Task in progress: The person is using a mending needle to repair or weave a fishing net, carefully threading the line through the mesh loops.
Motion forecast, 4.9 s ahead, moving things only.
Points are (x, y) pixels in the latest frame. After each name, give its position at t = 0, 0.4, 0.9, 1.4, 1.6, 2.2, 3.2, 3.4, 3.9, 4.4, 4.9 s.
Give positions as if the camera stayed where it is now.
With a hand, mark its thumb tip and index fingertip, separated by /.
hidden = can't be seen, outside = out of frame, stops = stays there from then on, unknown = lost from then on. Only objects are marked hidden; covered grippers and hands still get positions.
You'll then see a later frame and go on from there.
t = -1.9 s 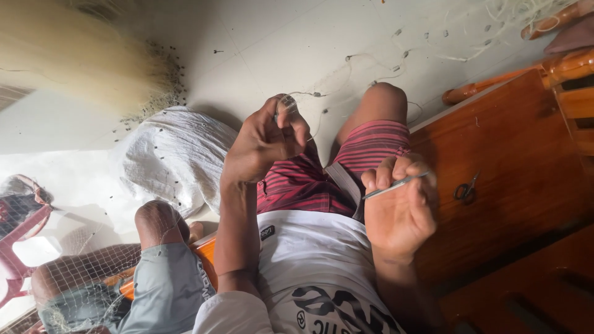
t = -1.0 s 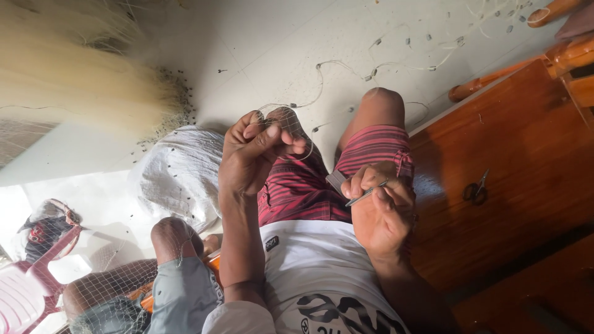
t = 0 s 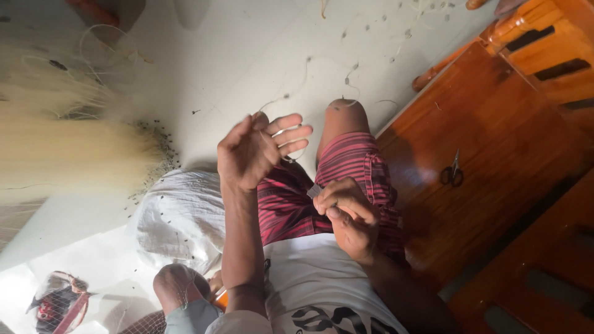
dark mending needle: hidden hidden hidden hidden hidden hidden hidden hidden hidden (328, 231) (345, 231)
pale fishing net with weighted line: (353, 67) (340, 67) outside outside outside outside outside outside outside outside outside
left hand: (246, 116)/(257, 130) (273, 129)/(261, 132) (275, 129)/(267, 122) (258, 152)/(251, 145) (254, 154)/(249, 150) (253, 161)/(249, 154) (300, 126)/(306, 129) (292, 127)/(298, 127) (327, 134)/(338, 151) (284, 142)/(287, 147) (277, 155)/(276, 160)
right hand: (331, 212)/(320, 208) (315, 211)/(305, 208) (340, 184)/(329, 174) (388, 177)/(383, 169) (381, 178)/(372, 170) (335, 181)/(325, 175) (266, 221)/(260, 216) (285, 236)/(277, 229) (280, 240)/(271, 233) (325, 234)/(316, 224) (345, 234)/(339, 226)

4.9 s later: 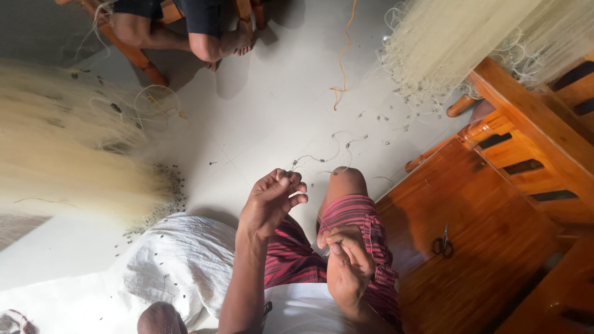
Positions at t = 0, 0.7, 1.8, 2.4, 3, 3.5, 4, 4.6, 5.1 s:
dark mending needle: (334, 247) (365, 219) (310, 211) (320, 207) (314, 200) (314, 206) (308, 206) (302, 207) (301, 202)
pale fishing net with weighted line: (432, 60) (405, 81) (407, 87) (408, 84) (396, 88) (407, 77) (381, 92) (386, 93) (381, 92)
left hand: (284, 178)/(282, 182) (288, 210)/(273, 201) (290, 215)/(271, 201) (290, 214)/(267, 205) (289, 218)/(268, 205) (281, 220)/(264, 210) (279, 227)/(259, 218) (278, 220)/(252, 211) (282, 209)/(261, 210)
right hand: (334, 250)/(329, 241) (383, 235)/(375, 217) (294, 207)/(293, 206) (305, 201)/(305, 202) (296, 192)/(302, 193) (297, 203)/(304, 198) (299, 212)/(303, 209) (284, 206)/(290, 202) (282, 199)/(289, 200)

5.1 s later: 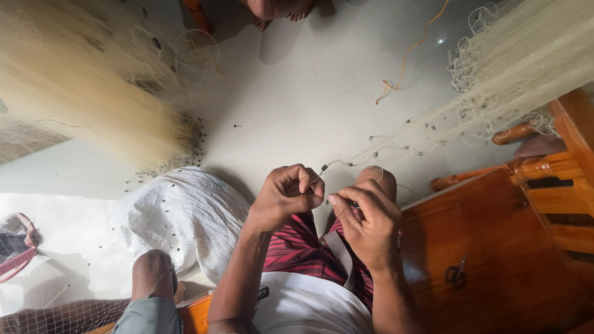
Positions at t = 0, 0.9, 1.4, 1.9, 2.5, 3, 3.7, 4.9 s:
dark mending needle: (351, 202) (347, 201) (344, 202) (422, 201) (476, 224) (421, 232) (368, 223) (347, 242)
pale fishing net with weighted line: (469, 107) (470, 112) (465, 113) (472, 121) (465, 127) (462, 133) (450, 138) (449, 140)
left hand: (322, 203)/(300, 197) (323, 206)/(300, 198) (317, 202)/(299, 199) (315, 206)/(298, 193) (315, 217)/(304, 201) (315, 216)/(300, 201) (315, 215)/(302, 201) (304, 200)/(295, 184)
right hand: (331, 194)/(337, 197) (330, 190)/(334, 192) (328, 193)/(332, 194) (395, 193)/(400, 185) (454, 230)/(449, 222) (442, 212)/(430, 226) (349, 222)/(345, 223) (336, 244)/(327, 245)

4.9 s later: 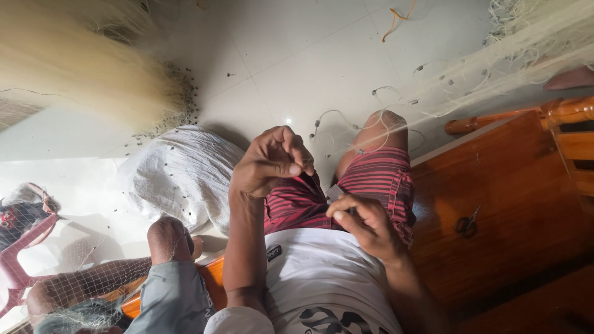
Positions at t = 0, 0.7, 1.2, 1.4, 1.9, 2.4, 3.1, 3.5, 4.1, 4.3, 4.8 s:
dark mending needle: (349, 212) (325, 212) (326, 206) (329, 206) (326, 215) (294, 229) (326, 172) (322, 184) (315, 181) (327, 180) (345, 179)
pale fishing net with weighted line: (473, 83) (475, 74) (466, 70) (474, 73) (477, 90) (485, 104) (467, 99) (465, 112) (463, 105) (463, 101) (470, 96)
left hand: (299, 169)/(287, 152) (301, 154)/(277, 143) (301, 151)/(272, 139) (305, 152)/(280, 136) (295, 169)/(278, 143) (316, 194)/(309, 166) (308, 168)/(299, 148) (312, 173)/(303, 156) (315, 169)/(305, 151) (319, 164)/(311, 149) (324, 170)/(310, 151)
right hand: (337, 214)/(327, 215) (318, 208)/(310, 208) (320, 200)/(314, 198) (321, 200)/(315, 199) (318, 211)/(312, 211) (290, 229)/(284, 207) (338, 181)/(326, 168) (336, 186)/(331, 180) (312, 187)/(308, 170) (309, 186)/(308, 178) (346, 188)/(338, 185)

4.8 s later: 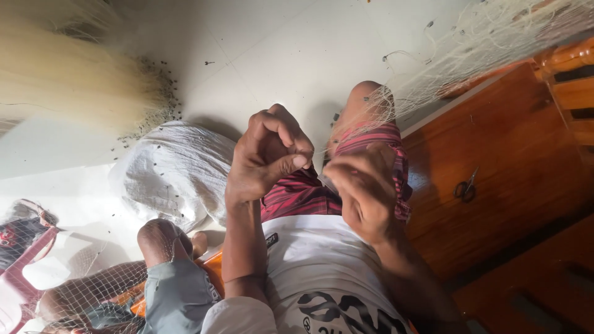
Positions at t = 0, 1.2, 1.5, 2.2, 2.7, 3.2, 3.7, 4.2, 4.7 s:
dark mending needle: (330, 167) (321, 168) (317, 168) (320, 171) (317, 172) (317, 173) (337, 166) (376, 183) (359, 152)
pale fishing net with weighted line: (450, 65) (446, 68) (446, 69) (449, 80) (443, 85) (446, 82) (460, 76) (456, 72) (458, 71)
left hand: (307, 160)/(289, 142) (297, 162)/(281, 150) (299, 162)/(283, 152) (299, 163)/(285, 155) (297, 165)/(285, 157) (304, 165)/(295, 161) (320, 155)/(317, 144) (318, 154)/(315, 143) (314, 155)/(311, 142)
right hand: (333, 175)/(324, 174) (330, 167)/(318, 161) (325, 169)/(316, 163) (323, 170)/(322, 163) (320, 172)/(319, 165) (322, 175)/(327, 166) (334, 196)/(344, 181) (362, 184)/(360, 171) (337, 154)/(338, 160)

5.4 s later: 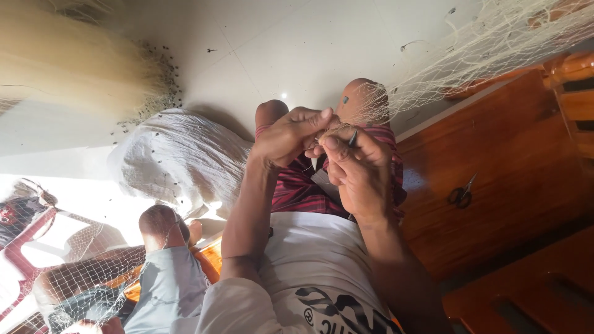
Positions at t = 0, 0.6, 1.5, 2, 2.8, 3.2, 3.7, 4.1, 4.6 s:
dark mending needle: (353, 138) (366, 149) (358, 152) (360, 178) (351, 153) (358, 150) (351, 182) (414, 185) (394, 261)
pale fishing net with weighted line: (450, 65) (465, 70) (462, 64) (465, 62) (465, 71) (465, 72) (463, 70) (466, 72) (458, 68)
left hand: (328, 114)/(330, 139) (317, 118)/(328, 125) (318, 136)/(315, 110) (315, 136)/(293, 112) (317, 149)/(297, 127) (316, 149)/(295, 125) (313, 148)/(295, 127) (312, 145)/(292, 126) (306, 148)/(287, 126)
right hand: (329, 138)/(325, 141) (348, 144)/(340, 144) (339, 145)/(330, 145) (334, 174)/(333, 162) (342, 150)/(336, 138) (336, 143)/(338, 134) (331, 187)/(335, 168) (375, 186)/(358, 175) (358, 259)/(349, 251)

